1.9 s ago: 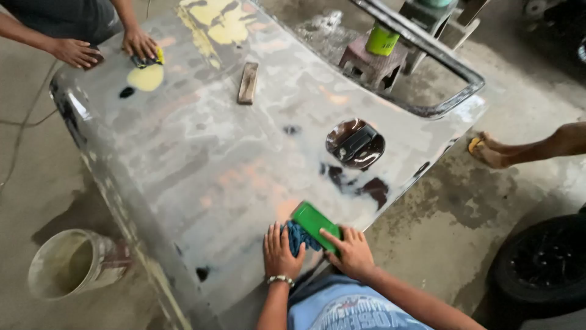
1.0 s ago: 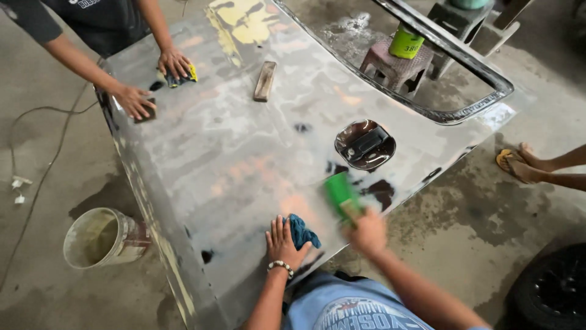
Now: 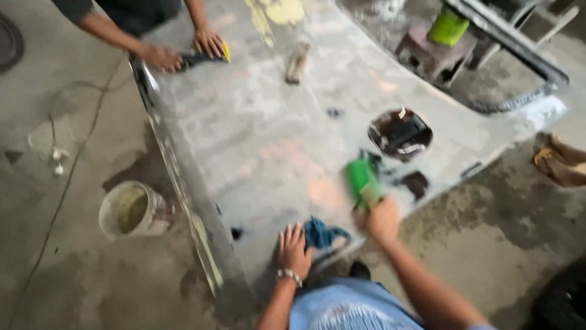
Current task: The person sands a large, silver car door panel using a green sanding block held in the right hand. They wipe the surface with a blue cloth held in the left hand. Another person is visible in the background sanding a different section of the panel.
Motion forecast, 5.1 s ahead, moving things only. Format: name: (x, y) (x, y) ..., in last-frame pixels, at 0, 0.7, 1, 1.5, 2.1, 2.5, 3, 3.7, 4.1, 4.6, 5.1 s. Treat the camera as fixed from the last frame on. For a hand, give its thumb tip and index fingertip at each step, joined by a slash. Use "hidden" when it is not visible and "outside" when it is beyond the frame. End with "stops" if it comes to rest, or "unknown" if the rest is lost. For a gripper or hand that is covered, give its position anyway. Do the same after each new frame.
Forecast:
green sanding block with sandpaper: (364, 187) (332, 196) (328, 193) (357, 150) (371, 149) (364, 164) (357, 183) (336, 193) (343, 191) (349, 188) (352, 187)
blue cloth: (321, 234) (303, 229) (305, 202) (308, 195) (309, 196) (307, 199) (309, 208) (300, 227) stops
left hand: (312, 249)/(303, 229) (301, 240)/(289, 218) (302, 208)/(290, 190) (303, 204)/(291, 187) (302, 205)/(290, 188) (302, 205)/(289, 187) (302, 213)/(295, 199) (296, 241)/(284, 229) stops
right hand: (360, 211)/(369, 193) (332, 224)/(327, 205) (336, 216)/(329, 196) (360, 170)/(354, 158) (367, 183)/(364, 169) (366, 187)/(365, 170) (356, 206)/(358, 186) (338, 218)/(340, 193) (348, 215)/(352, 191) (354, 211)/(360, 187) (355, 211)/(365, 187)

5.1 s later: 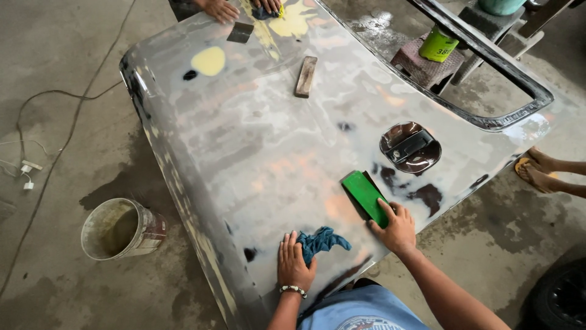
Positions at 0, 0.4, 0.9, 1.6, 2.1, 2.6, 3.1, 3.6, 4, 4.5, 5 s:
green sanding block with sandpaper: (368, 199) (368, 203) (360, 208) (355, 211) (358, 207) (352, 213) (349, 218) (398, 204) (398, 194) (348, 221) (349, 221)
blue cloth: (320, 242) (325, 241) (305, 243) (305, 243) (305, 243) (305, 243) (305, 243) (330, 234) (323, 238) (311, 238) (311, 238)
left hand: (312, 255)/(300, 243) (323, 251)/(300, 227) (343, 221)/(327, 211) (347, 222)/(350, 217) (342, 225)/(345, 225) (344, 231)/(334, 213) (352, 234)/(333, 213) (338, 254)/(326, 226) (331, 246)/(323, 233) (332, 224)/(323, 218) (336, 223)/(341, 217)
right hand: (371, 223)/(381, 198) (370, 228)/(383, 202) (365, 237)/(375, 206) (362, 240)/(370, 210) (360, 237)/(371, 208) (356, 241)/(365, 211) (349, 250)/(360, 215) (392, 226)/(405, 206) (385, 217)/(396, 198) (354, 249)/(360, 218) (349, 244)/(365, 216)

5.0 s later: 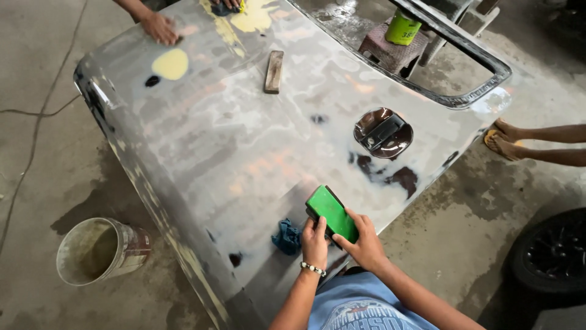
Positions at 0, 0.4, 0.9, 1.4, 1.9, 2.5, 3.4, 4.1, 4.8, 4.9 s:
green sanding block with sandpaper: (333, 215) (336, 224) (340, 230) (374, 269) (385, 305) (350, 301) (303, 266) (280, 266) stops
left hand: (321, 218)/(325, 212) (314, 228)/(323, 220) (318, 236)/(328, 229) (363, 256)/(363, 236) (354, 279)/(382, 268) (299, 275)/(346, 264) (273, 251)/(306, 238) (254, 252)/(288, 233) (246, 256)/(288, 232) (247, 258)/(291, 235)
right hand: (336, 238)/(348, 208) (338, 247)/(353, 221) (341, 253)/(354, 226) (377, 284)/(380, 253) (384, 325)/(398, 287) (344, 317)/(360, 271) (293, 294)/(313, 251) (281, 297)/(280, 265) stops

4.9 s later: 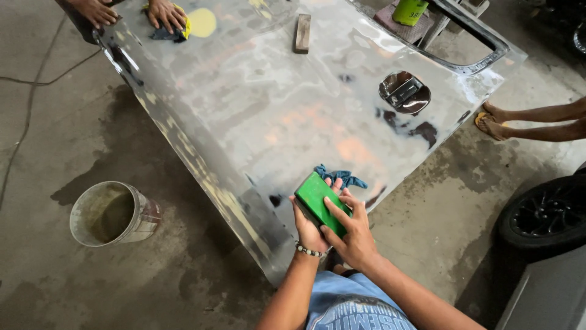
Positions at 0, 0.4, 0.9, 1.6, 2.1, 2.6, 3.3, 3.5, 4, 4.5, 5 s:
green sanding block with sandpaper: (324, 204) (329, 211) (334, 206) (363, 174) (338, 192) (312, 207) (310, 166) (274, 197) (274, 188) (270, 195) (274, 193)
blue cloth: (340, 178) (340, 178) (340, 178) (326, 168) (308, 186) (301, 208) (311, 190) (315, 193) (287, 197) (287, 196) (297, 196)
left hand: (289, 197)/(327, 178) (295, 201)/(331, 186) (304, 193)/(331, 187) (352, 179)/(338, 163) (305, 198)/(301, 182) (297, 202)/(293, 202) (305, 171)/(311, 185) (309, 173)/(315, 188) (290, 192)/(274, 187) (285, 189)/(282, 190) (298, 189)/(293, 189)
right hand: (325, 230)/(326, 200) (327, 237)/(331, 207) (331, 232)/(337, 198) (359, 183)/(366, 163) (342, 209)/(338, 190) (315, 226)/(310, 206) (311, 195)/(311, 166) (299, 182)/(299, 196) (292, 210)/(299, 188) (292, 229)/(294, 216) (299, 212)/(299, 196)

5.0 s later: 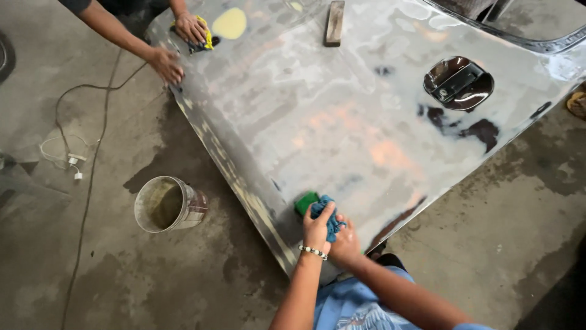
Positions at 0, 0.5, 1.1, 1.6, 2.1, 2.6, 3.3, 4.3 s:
green sanding block with sandpaper: (308, 204) (331, 193) (374, 142) (387, 119) (352, 142) (364, 161) (377, 177) (395, 187)
blue cloth: (328, 218) (349, 210) (375, 172) (325, 213) (307, 230) (310, 223) (312, 234) (339, 230)
left hand: (332, 204)/(327, 203) (353, 198)/(352, 204) (376, 162)/(377, 177) (321, 202)/(328, 213) (307, 218)/(310, 229) (322, 224)/(306, 216) (323, 237)/(310, 227) (352, 228)/(335, 221)
right hand: (334, 226)/(334, 209) (345, 221)/(347, 206) (373, 166)/(377, 142) (372, 139)/(382, 120) (346, 159)/(353, 140) (360, 177)/(362, 162) (367, 195)/(378, 177) (380, 211)/(387, 187)

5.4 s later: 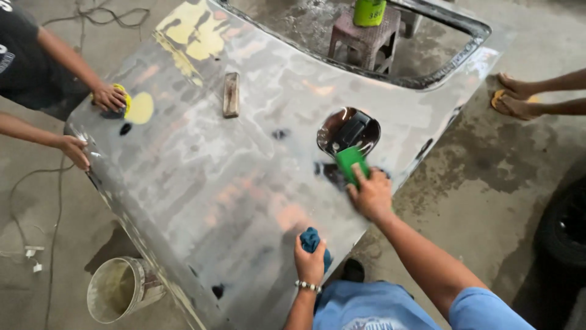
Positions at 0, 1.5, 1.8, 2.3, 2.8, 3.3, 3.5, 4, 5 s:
green sanding block with sandpaper: (354, 168) (371, 120) (363, 143) (382, 119) (382, 130) (394, 134) (380, 155) (395, 132) (411, 109)
blue cloth: (314, 244) (387, 139) (375, 147) (361, 172) (353, 189) (352, 192) (361, 185) (381, 153) (384, 136)
left hand: (323, 240)/(312, 236) (396, 135)/(385, 135) (388, 144)/(373, 144) (372, 172)/(358, 166) (363, 191)/(349, 182) (362, 193)/(347, 185) (369, 188)/(356, 178) (384, 160)/(377, 139) (394, 134)/(378, 119)
right hand: (349, 187)/(355, 166) (376, 142)/(366, 120) (381, 160)/(375, 145) (382, 136)/(381, 115) (378, 153)/(375, 133) (388, 149)/(397, 131) (380, 172)/(381, 150) (398, 149)/(395, 128) (406, 127)/(406, 108)

